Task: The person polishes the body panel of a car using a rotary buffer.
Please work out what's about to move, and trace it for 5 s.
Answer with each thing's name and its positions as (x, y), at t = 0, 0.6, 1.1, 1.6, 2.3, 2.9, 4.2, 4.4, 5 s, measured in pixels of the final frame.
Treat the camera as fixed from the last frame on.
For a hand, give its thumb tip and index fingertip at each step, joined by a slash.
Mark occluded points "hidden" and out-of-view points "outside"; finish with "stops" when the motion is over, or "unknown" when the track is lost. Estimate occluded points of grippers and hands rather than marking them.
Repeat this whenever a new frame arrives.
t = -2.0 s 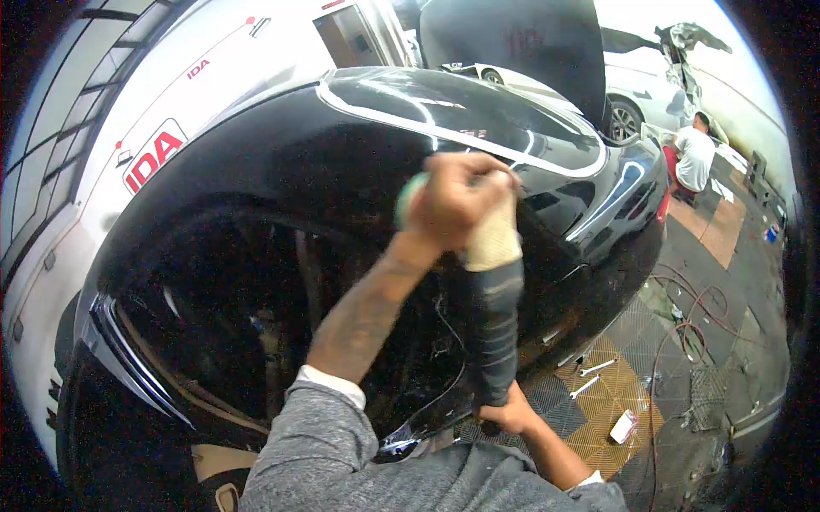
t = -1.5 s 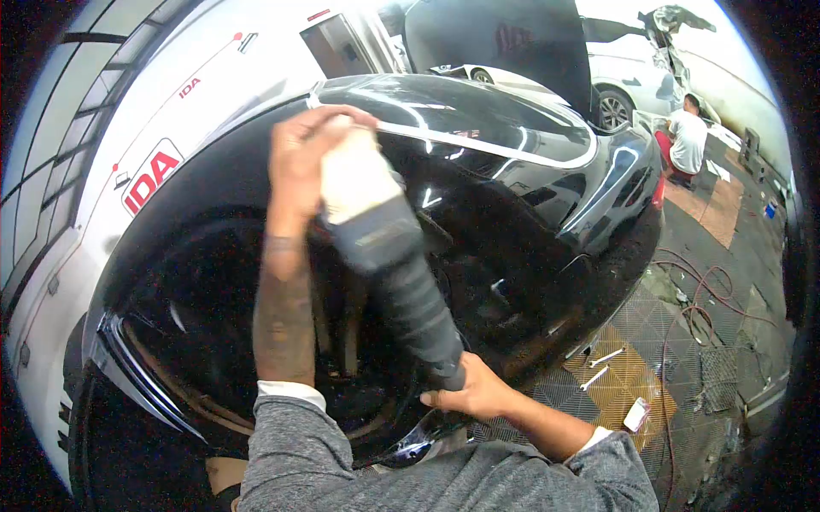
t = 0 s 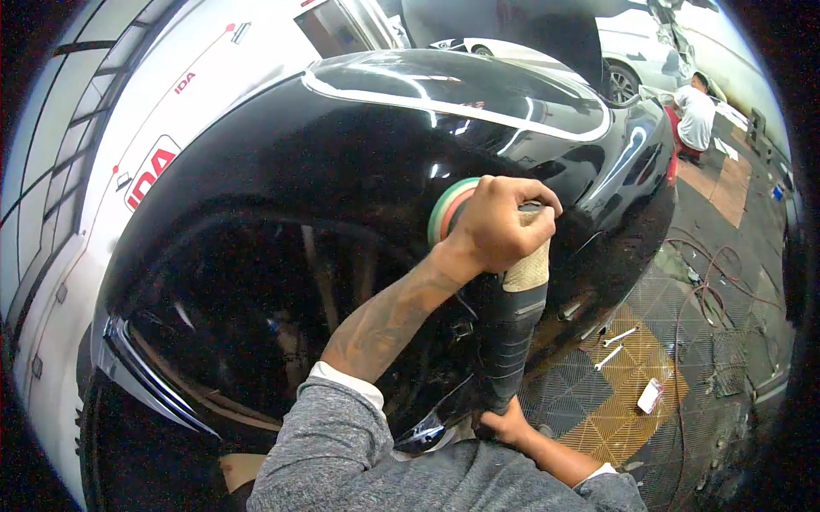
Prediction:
rotary buffer with green pad: (520, 294) (463, 279) (385, 257) (538, 257) (500, 245) (363, 243) (541, 264) (516, 277) (508, 287)
left hand: (551, 216)/(554, 215) (466, 181)/(483, 178) (361, 139)/(390, 141) (571, 172)/(570, 170) (509, 142)/(516, 142) (328, 115)/(358, 118) (572, 180)/(571, 176) (542, 190)/(542, 183) (545, 205)/(545, 197)
right hand: (476, 418)/(484, 384) (454, 409)/(455, 380) (415, 396)/(414, 371) (487, 397)/(495, 364) (488, 388)/(488, 359) (418, 394)/(412, 365) (490, 400)/(497, 369) (471, 405)/(484, 372) (454, 411)/(466, 378)

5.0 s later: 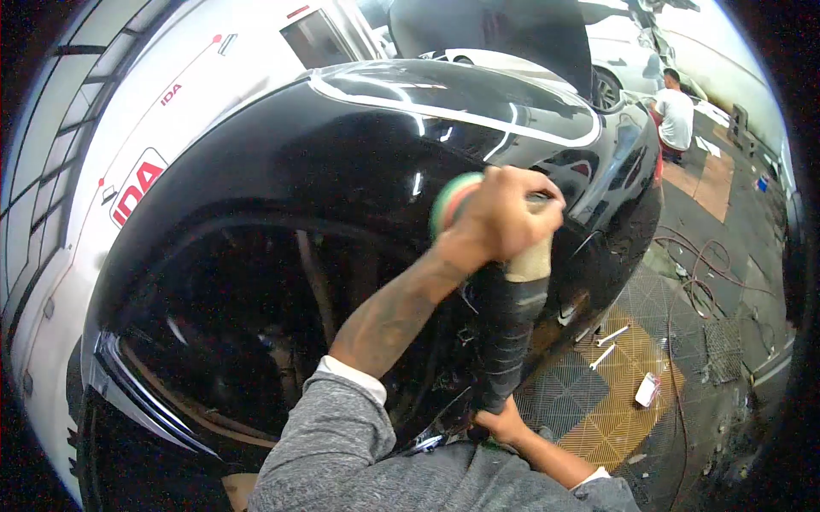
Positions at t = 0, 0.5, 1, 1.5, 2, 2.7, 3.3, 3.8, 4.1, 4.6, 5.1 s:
rotary buffer with green pad: (519, 287) (354, 256) (549, 250) (487, 216) (583, 222) (573, 247) (555, 260) (602, 205) (581, 259) (569, 267) (554, 291)
left hand: (557, 206)/(554, 198) (326, 122)/(355, 124) (572, 163)/(565, 158) (463, 100)/(472, 99) (571, 146)/(567, 141) (552, 186)/(545, 169) (533, 183)/(531, 167) (594, 134)/(590, 127) (547, 226)/(544, 208) (529, 260)/(517, 239) (530, 238)/(522, 219)
right hand: (468, 414)/(475, 382) (401, 406)/(393, 378) (518, 388)/(516, 360) (530, 357)/(517, 331) (623, 318)/(609, 300) (626, 310)/(609, 294) (612, 326)/(594, 310) (631, 307)/(619, 293) (641, 294)/(624, 280) (641, 281)/(624, 269) (619, 333)/(597, 315)

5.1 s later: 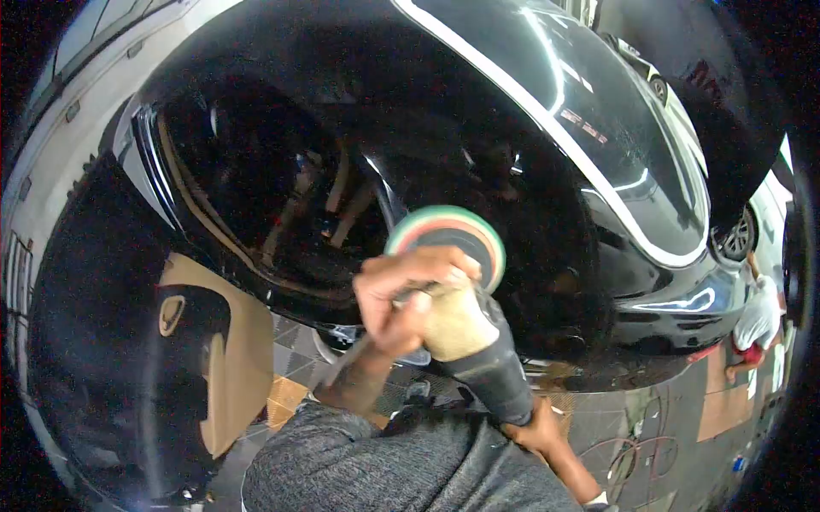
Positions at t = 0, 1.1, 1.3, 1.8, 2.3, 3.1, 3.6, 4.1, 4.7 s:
rotary buffer with green pad: (469, 346) (317, 253) (353, 287) (421, 322) (499, 390) (470, 365) (477, 354) (470, 343) (472, 346)
left hand: (424, 300)/(457, 272) (273, 172)/(318, 151) (350, 226)/(384, 206) (417, 260)/(457, 241) (474, 345)/(492, 326) (388, 343)/(400, 318) (395, 339)/(405, 309) (408, 317)/(429, 279) (462, 309)/(484, 281)
right hand: (501, 429)/(510, 395) (357, 367)/(371, 332) (350, 372)/(366, 337) (404, 408)/(424, 380) (505, 465)/(520, 435) (574, 423)/(570, 392) (579, 416)/(575, 381) (530, 424)/(535, 393) (483, 418)/(491, 391)

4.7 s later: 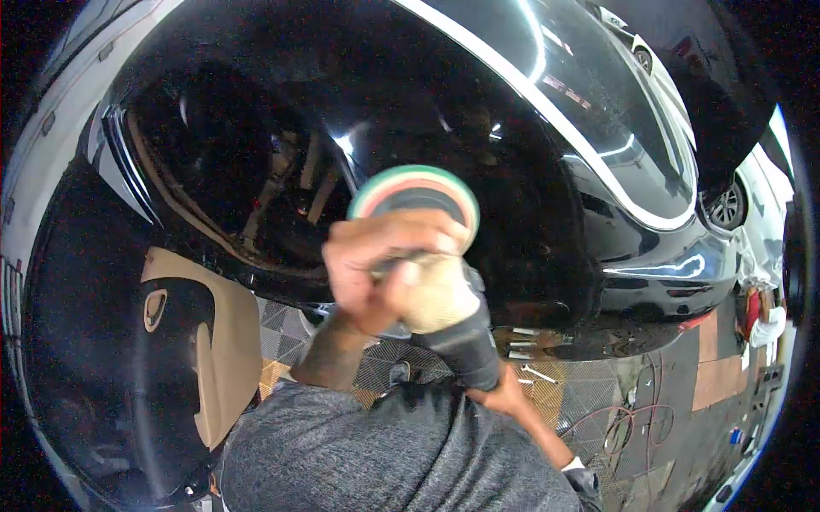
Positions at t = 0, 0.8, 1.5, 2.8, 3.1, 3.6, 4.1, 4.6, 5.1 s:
rotary buffer with green pad: (446, 316) (334, 264) (520, 314) (453, 328) (460, 337) (476, 322) (438, 312) (525, 339) (396, 282)
left hand: (416, 275)/(443, 243) (280, 191)/(322, 163) (596, 247)/(617, 235) (412, 283)/(441, 252) (392, 307)/(413, 274) (464, 255)/(497, 218) (404, 259)/(441, 226) (562, 276)/(584, 257) (328, 215)/(372, 178)
right hand: (468, 392)/(475, 363) (379, 366)/(383, 329) (467, 400)/(480, 366) (487, 405)/(495, 381) (521, 416)/(528, 385) (481, 413)/(492, 387) (457, 390)/(468, 365) (487, 401)/(503, 377) (435, 378)/(443, 348)

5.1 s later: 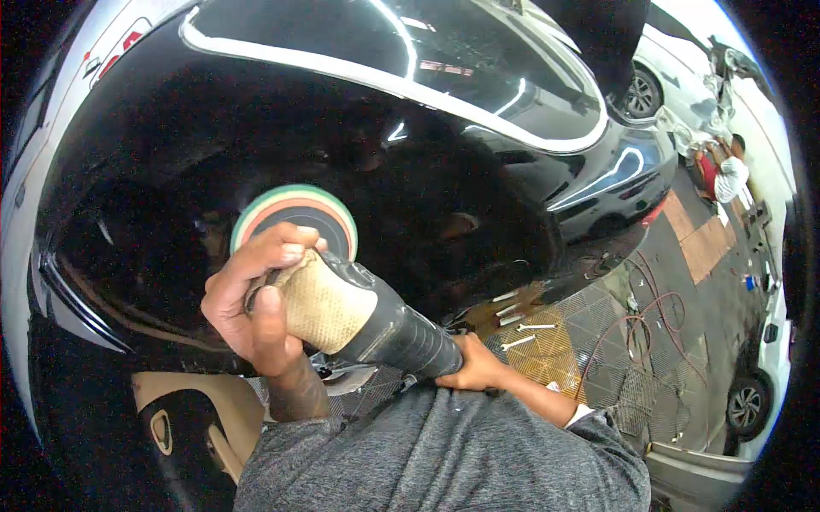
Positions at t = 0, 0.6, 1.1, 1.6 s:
rotary buffer with green pad: (359, 317) (531, 277) (445, 331) (455, 307)
left hand: (269, 297)/(292, 246) (543, 211)/(544, 194) (350, 340)/(356, 308) (401, 277)/(417, 236)
right hand: (439, 380)/(433, 351) (529, 362)/(530, 335) (548, 362)/(542, 336) (508, 374)/(503, 345)

